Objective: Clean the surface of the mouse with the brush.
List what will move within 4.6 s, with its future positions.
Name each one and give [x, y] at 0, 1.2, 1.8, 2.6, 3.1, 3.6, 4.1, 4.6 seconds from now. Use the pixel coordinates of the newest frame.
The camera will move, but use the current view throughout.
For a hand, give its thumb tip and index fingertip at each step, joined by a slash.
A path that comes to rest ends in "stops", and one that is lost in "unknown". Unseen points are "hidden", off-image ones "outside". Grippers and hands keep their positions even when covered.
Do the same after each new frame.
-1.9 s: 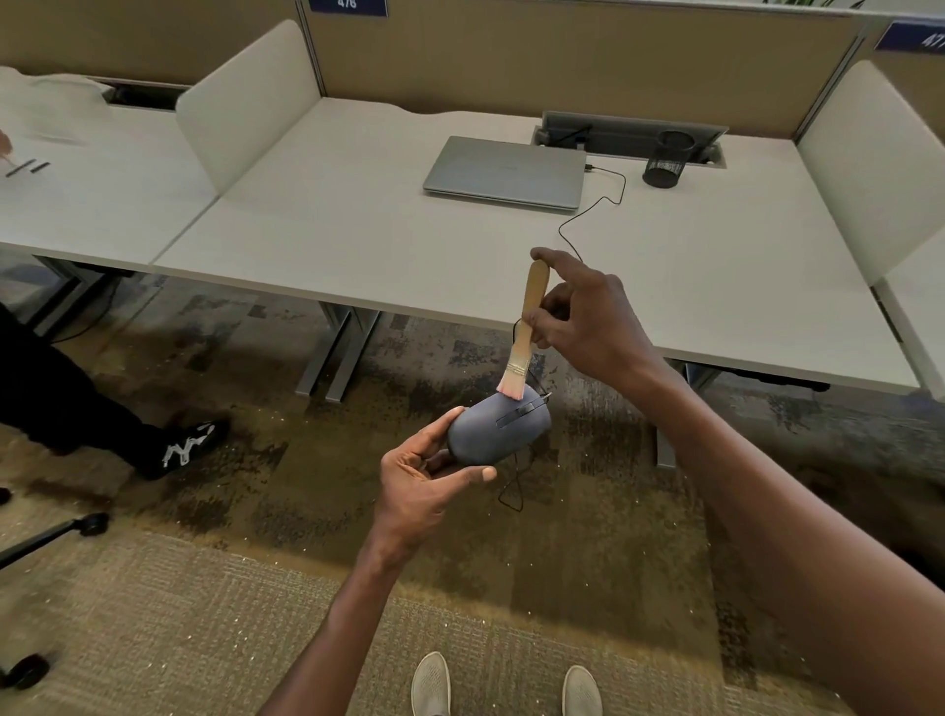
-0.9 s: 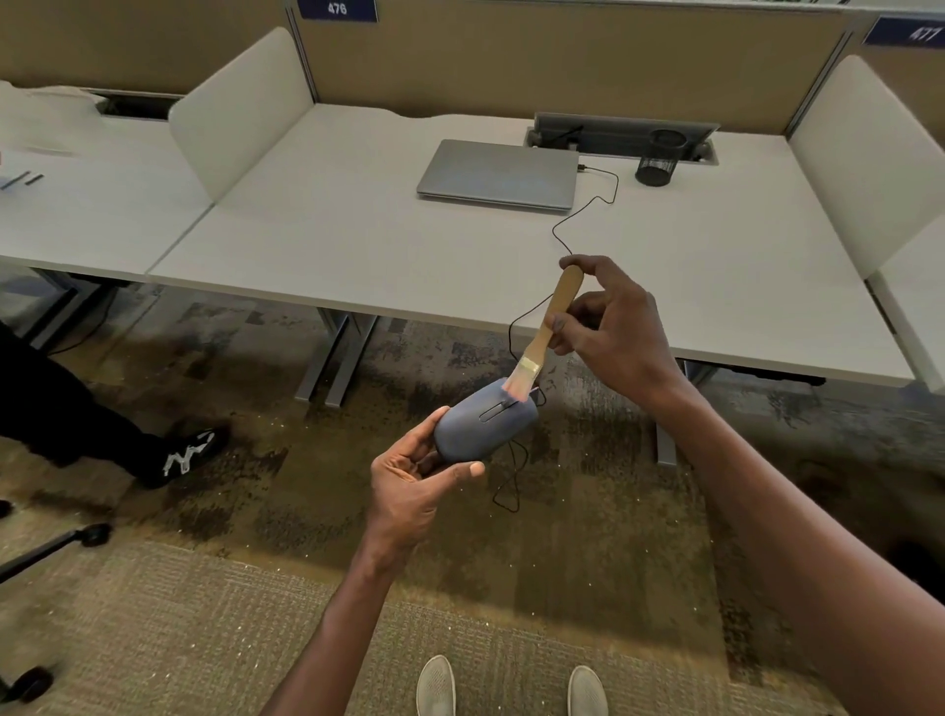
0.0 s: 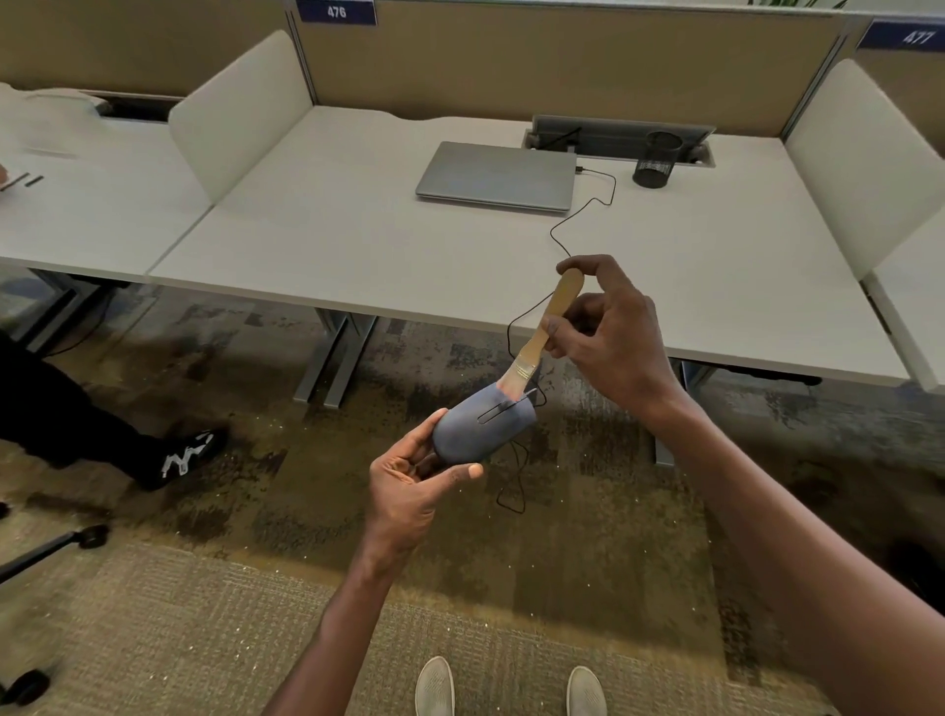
small wooden-handled brush: [542, 334] [536, 331] [519, 343] [529, 346] [540, 325] [467, 349] [541, 323] [566, 328]
right hand: [548, 320]/[563, 271] [553, 319]/[538, 274] [550, 328]/[511, 291] [551, 334]/[538, 289] [546, 313]/[558, 251] [467, 325]/[475, 275] [550, 301]/[558, 257] [574, 312]/[596, 261]

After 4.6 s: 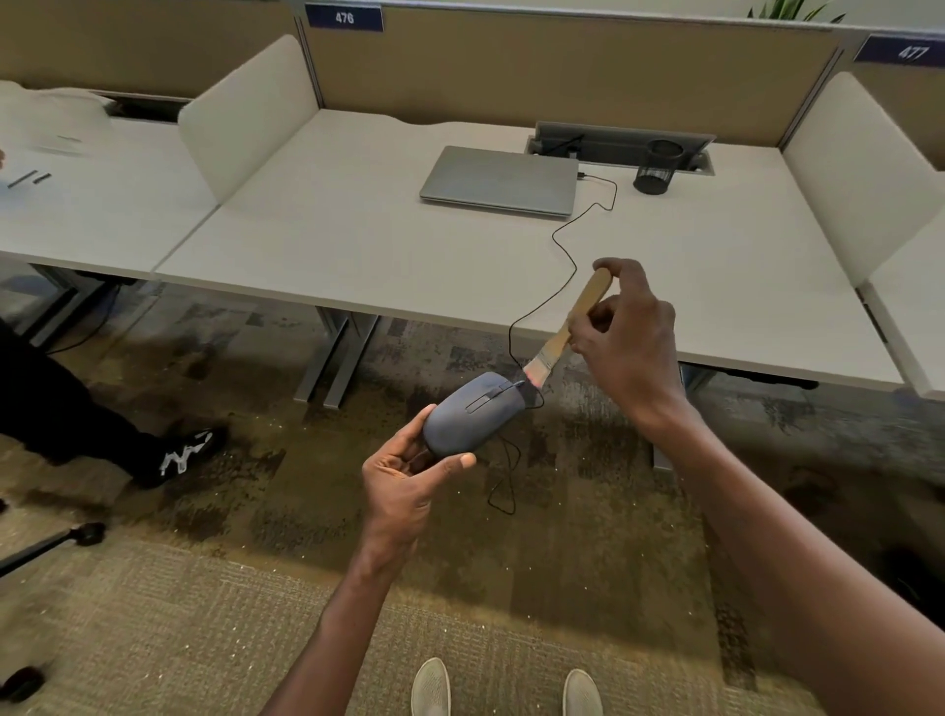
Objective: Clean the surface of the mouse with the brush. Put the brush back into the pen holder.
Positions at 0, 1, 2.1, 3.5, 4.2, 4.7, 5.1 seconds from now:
blue-gray wired mouse: [474, 413] [473, 403] [460, 383] [574, 225] [628, 153] [607, 159] [618, 155]
small wooden-handled brush: [569, 326] [574, 334] [578, 327] [708, 230] [738, 147] [704, 105] [695, 100]
left hand: [469, 469]/[439, 411] [473, 458]/[439, 401] [459, 431]/[424, 382] [595, 253]/[537, 236] [646, 177]/[605, 160] [621, 181]/[591, 168] [631, 174]/[605, 160]
right hand: [576, 311]/[599, 262] [578, 327]/[607, 281] [582, 317]/[606, 274] [715, 232]/[728, 199] [750, 145]/[755, 129] [718, 100]/[715, 100] [714, 92]/[709, 95]

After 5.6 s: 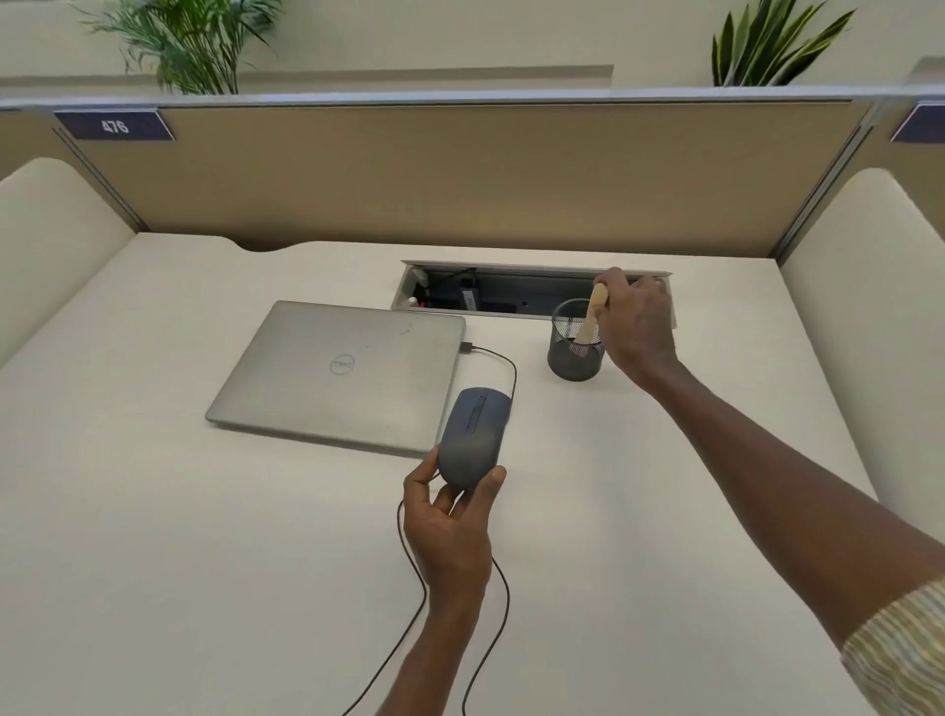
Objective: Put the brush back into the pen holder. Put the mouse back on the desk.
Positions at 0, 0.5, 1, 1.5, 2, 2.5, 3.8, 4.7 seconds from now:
blue-gray wired mouse: [474, 438] [473, 433] [468, 433] [447, 458] [428, 483] [438, 511] [555, 523] [545, 535]
left hand: [497, 474]/[447, 450] [497, 470]/[448, 445] [495, 469]/[443, 449] [484, 500]/[417, 474] [477, 539]/[401, 506] [465, 589]/[411, 502] [513, 506]/[555, 527] [503, 521]/[543, 535]
right hand: [608, 306]/[603, 287] [598, 313]/[596, 292] [573, 317]/[590, 301] [439, 443]/[498, 400] [417, 452]/[450, 446] [485, 494]/[474, 466] [589, 515]/[573, 514] [584, 533]/[590, 542]

